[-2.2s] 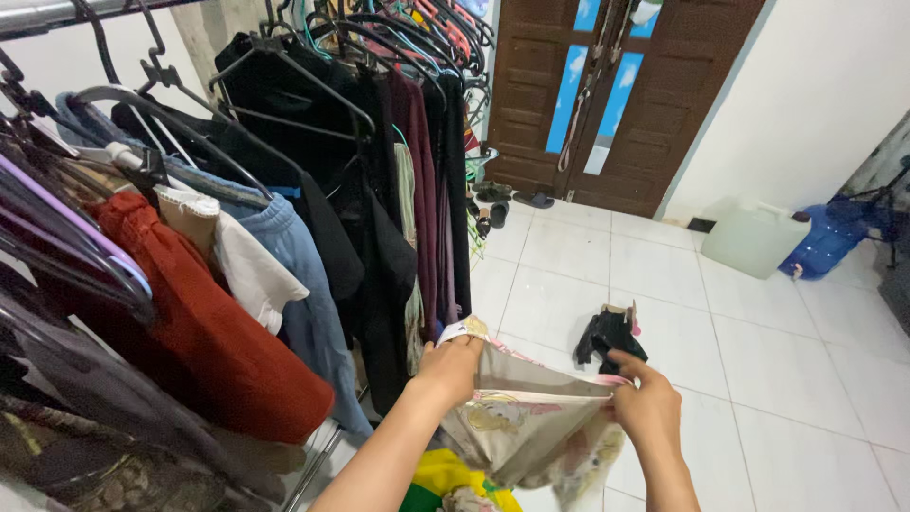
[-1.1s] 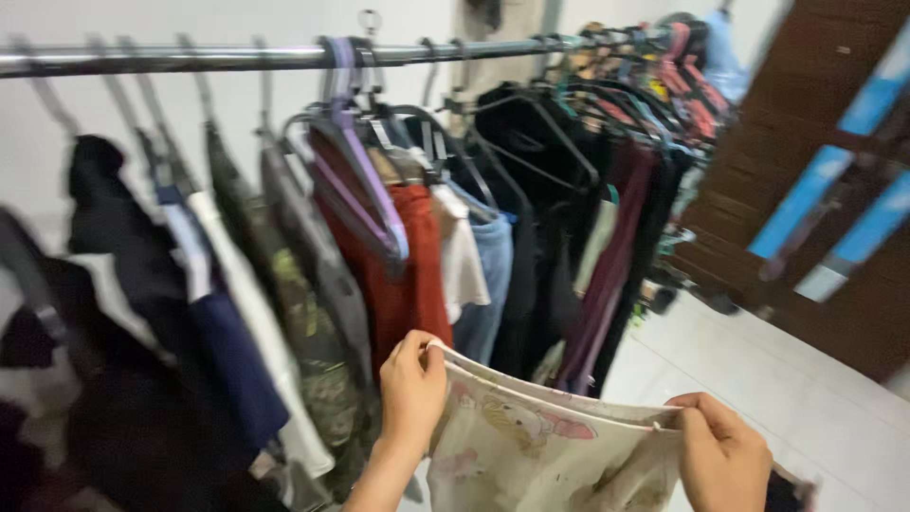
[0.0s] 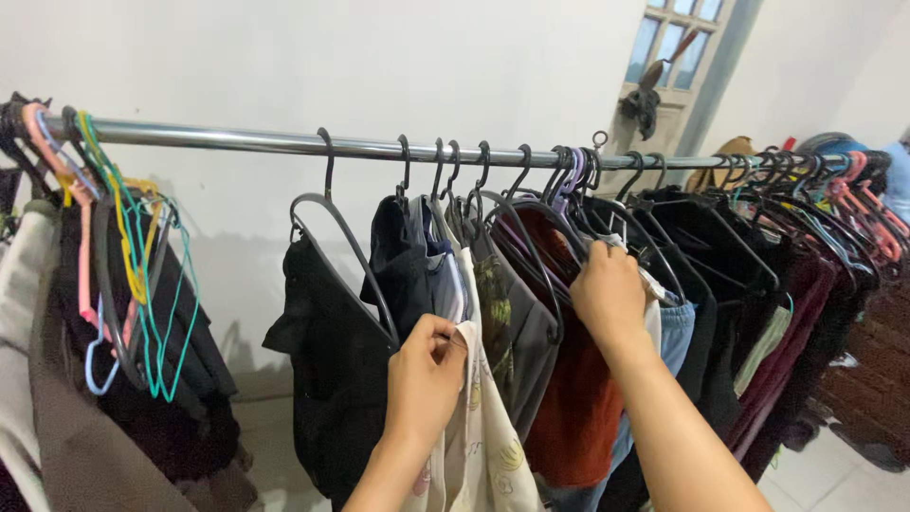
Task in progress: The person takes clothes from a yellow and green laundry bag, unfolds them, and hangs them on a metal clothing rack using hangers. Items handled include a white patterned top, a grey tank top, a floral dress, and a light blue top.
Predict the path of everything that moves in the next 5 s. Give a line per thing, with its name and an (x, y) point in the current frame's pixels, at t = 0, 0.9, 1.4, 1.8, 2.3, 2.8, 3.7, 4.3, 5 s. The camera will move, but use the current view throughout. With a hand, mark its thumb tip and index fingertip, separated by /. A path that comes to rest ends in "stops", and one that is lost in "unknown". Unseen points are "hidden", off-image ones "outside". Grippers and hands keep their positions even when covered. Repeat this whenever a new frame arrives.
cream cartoon-print top: (481, 441) (631, 482) outside outside outside outside outside (813, 480) (570, 393)
black plastic hanger: (580, 235) (891, 382) outside outside outside outside outside outside (608, 239)
black garment on a hanger: (338, 370) (338, 370) (338, 370) (338, 370) (338, 370) (338, 370) (338, 370) (338, 370) (313, 363)
left hand: (462, 335)/(455, 338) (678, 368)/(669, 373) (783, 362)/(762, 378) outside outside outside (757, 308)/(761, 328) (668, 265)/(646, 273) (326, 174)/(321, 122)
right hand: (587, 261)/(594, 258) outside outside unknown

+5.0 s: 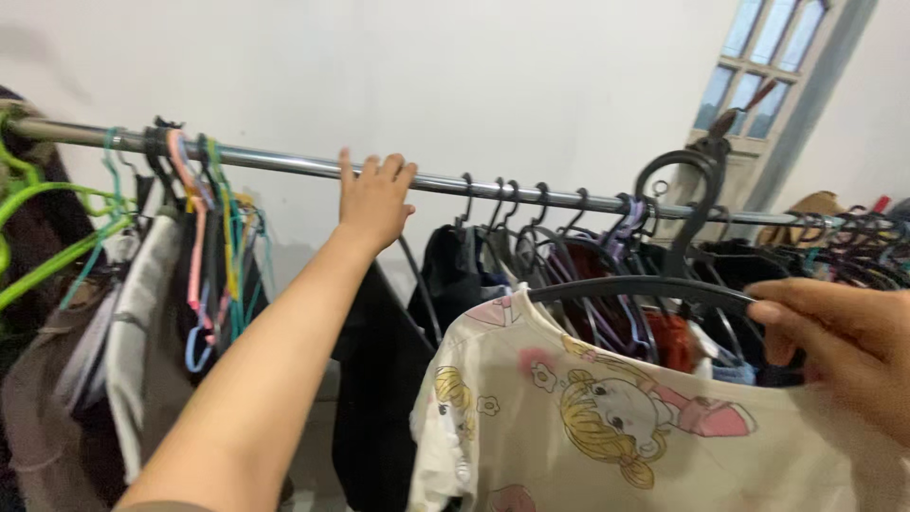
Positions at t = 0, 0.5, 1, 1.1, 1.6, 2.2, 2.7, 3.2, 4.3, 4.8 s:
cream cartoon-print top: (626, 434) (507, 378) (432, 354) (419, 359) (427, 371) (427, 371) hidden hidden hidden hidden
black plastic hanger: (671, 289) (535, 247) (433, 208) (433, 219) (429, 237) (429, 237) hidden hidden hidden hidden
black garment on a hanger: (377, 377) (293, 363) (277, 394) (274, 395) (303, 374) (303, 374) hidden hidden hidden hidden
left hand: (410, 210)/(411, 167) (278, 188)/(298, 151) (276, 191)/(292, 153) (276, 191)/(293, 153) (332, 201)/(329, 142) (753, 379)/(766, 342) outside outside outside outside
right hand: (762, 314)/(750, 304) (596, 259)/(603, 258) (449, 224)/(459, 233) (444, 234)/(454, 241) (489, 251)/(492, 254) (860, 478)/(823, 477) outside outside outside outside

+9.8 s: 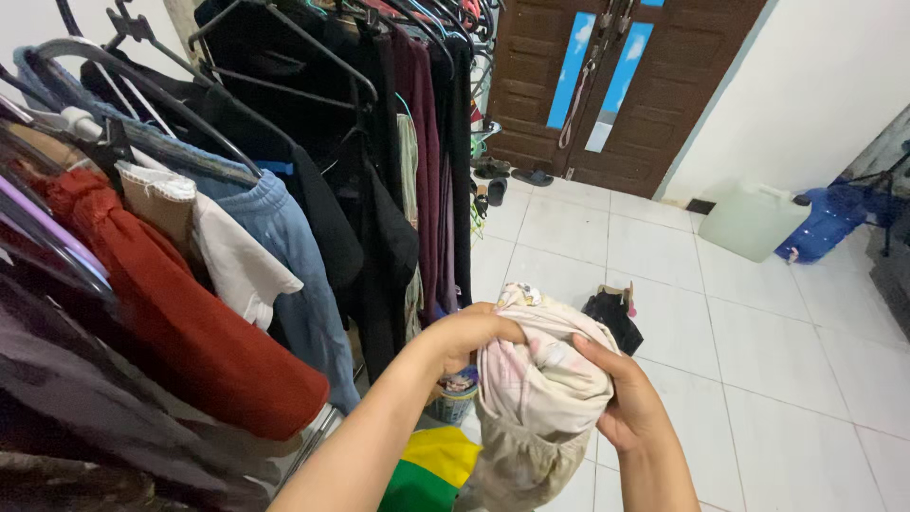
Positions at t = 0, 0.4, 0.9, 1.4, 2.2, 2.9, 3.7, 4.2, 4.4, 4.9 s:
cream patterned pants: (540, 391) (507, 379) (507, 385) (548, 377) (533, 413) (509, 407) (524, 394) (532, 409) (528, 397) (520, 396)
left hand: (522, 336)/(535, 332) (528, 314)/(533, 297) (520, 374)/(525, 341) (452, 384)/(468, 340) (568, 358)/(580, 327) (499, 362)/(513, 325) (526, 344)/(532, 321) (515, 367)/(521, 340) (500, 320)/(496, 317) (520, 334)/(538, 329)
right hand: (579, 344)/(559, 335) (576, 340)/(586, 325) (594, 333)/(587, 332) (696, 304)/(680, 292) (565, 389)/(588, 310) (594, 361)/(580, 349) (566, 387)/(582, 361) (571, 363)/(588, 356) (548, 381)/(548, 362) (549, 391)/(550, 377)

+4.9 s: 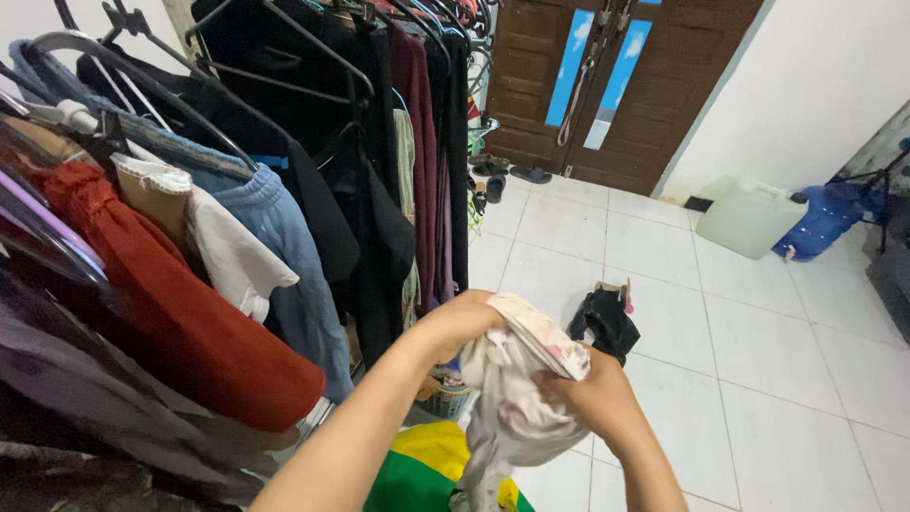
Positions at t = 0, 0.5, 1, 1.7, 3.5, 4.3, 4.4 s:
cream patterned pants: (519, 387) (531, 388) (533, 383) (531, 384) (559, 362) (332, 393) (301, 424)
left hand: (519, 325)/(536, 320) (533, 337)/(543, 330) (529, 342)/(544, 324) (504, 366)/(510, 345) (426, 239)/(449, 238) (211, 269)/(137, 251) (107, 315)/(58, 279)
right hand: (548, 382)/(549, 369) (564, 379)/(569, 362) (568, 368)/(572, 351) (564, 360)/(551, 346) unknown

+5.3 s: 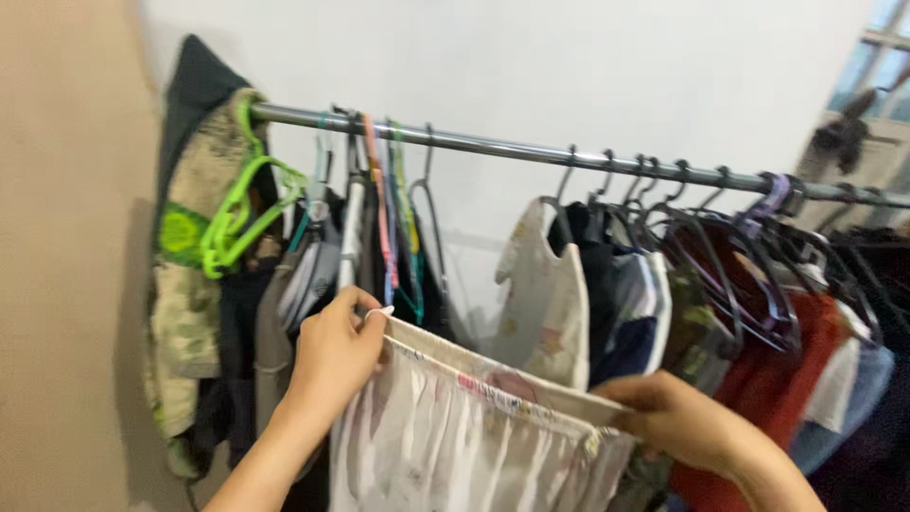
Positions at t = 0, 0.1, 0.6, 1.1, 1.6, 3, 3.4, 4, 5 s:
cream patterned pants: (476, 434) (443, 421) (293, 423) (280, 402) (344, 394) outside outside outside outside
black plastic hanger: hidden hidden (378, 206) (388, 167) (492, 93) outside outside outside outside
left hand: (379, 313)/(375, 312) (338, 299)/(345, 302) (244, 273)/(253, 266) (276, 269)/(284, 265) (377, 269)/(372, 269) outside outside outside outside/(888, 362)
right hand: (607, 421)/(582, 409) (558, 388)/(532, 373) (394, 273)/(379, 250) (414, 198)/(423, 201) (619, 200)/(612, 202) outside unknown

